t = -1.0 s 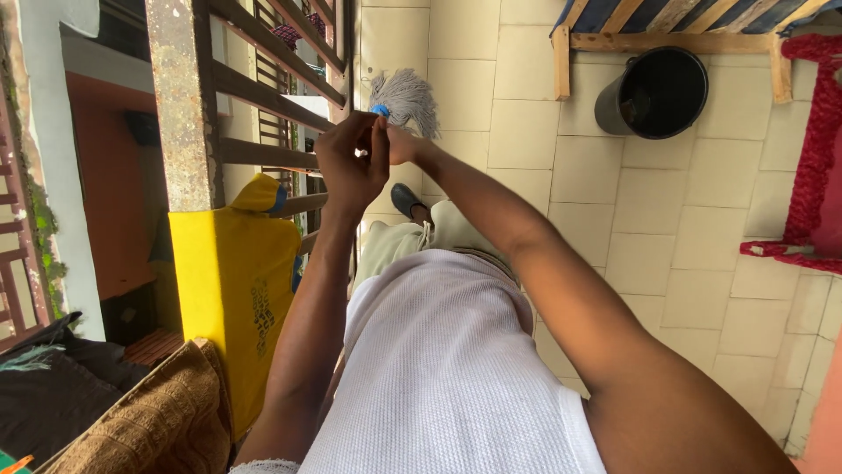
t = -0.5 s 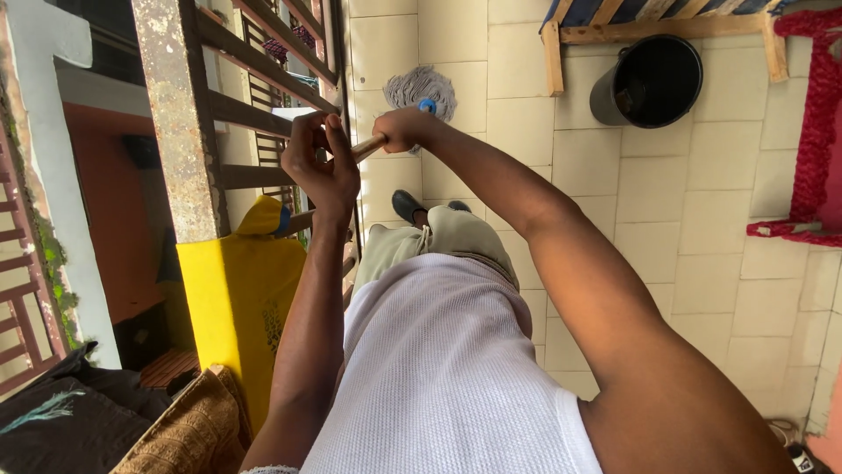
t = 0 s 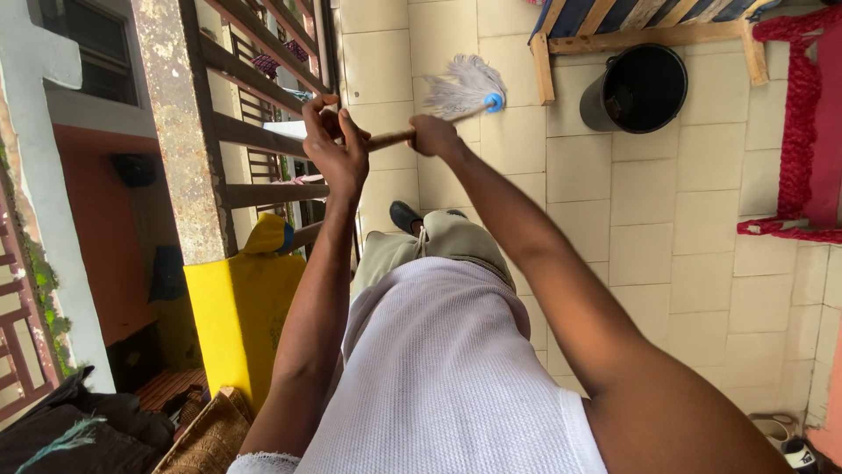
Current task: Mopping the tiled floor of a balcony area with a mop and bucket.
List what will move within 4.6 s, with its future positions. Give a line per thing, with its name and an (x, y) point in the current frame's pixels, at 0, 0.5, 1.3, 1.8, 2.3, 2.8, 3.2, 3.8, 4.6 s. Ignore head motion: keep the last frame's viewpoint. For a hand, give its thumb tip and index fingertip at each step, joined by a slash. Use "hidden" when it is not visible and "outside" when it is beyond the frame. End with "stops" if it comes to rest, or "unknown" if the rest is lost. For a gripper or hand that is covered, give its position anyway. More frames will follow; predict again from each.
string mop with wooden handle: (491, 103) (501, 175) (354, 157) (444, 187) (546, 218) (562, 249) (487, 234) (532, 218) (458, 101)
left hand: (343, 106)/(334, 97) (299, 95)/(344, 111) (291, 158)/(321, 171) (303, 197)/(315, 205) (369, 228)/(383, 234) (381, 228)/(422, 242) (363, 295)/(408, 292) (337, 373)/(396, 353) (368, 185)/(394, 202)
right hand: (408, 144)/(415, 138) (397, 168)/(410, 160) (332, 182)/(331, 174) (370, 215)/(378, 214) (430, 222)/(433, 217) (447, 234)/(450, 232) (405, 236)/(409, 236) (426, 248)/(437, 246) (406, 155)/(411, 147)

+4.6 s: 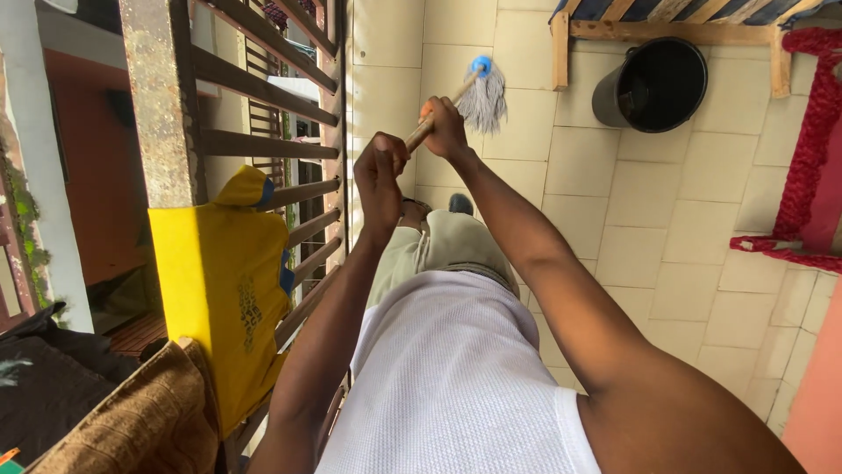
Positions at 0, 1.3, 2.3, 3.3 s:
string mop with wooden handle: (480, 68) outside (500, 222) (405, 219)
left hand: (377, 138)/(402, 162) (421, 76)/(427, 77) (298, 192)/(355, 213) (293, 327)/(309, 298)
right hand: (418, 123)/(424, 115) (441, 105)/(446, 99) (399, 188)/(410, 194) (348, 251)/(351, 242)

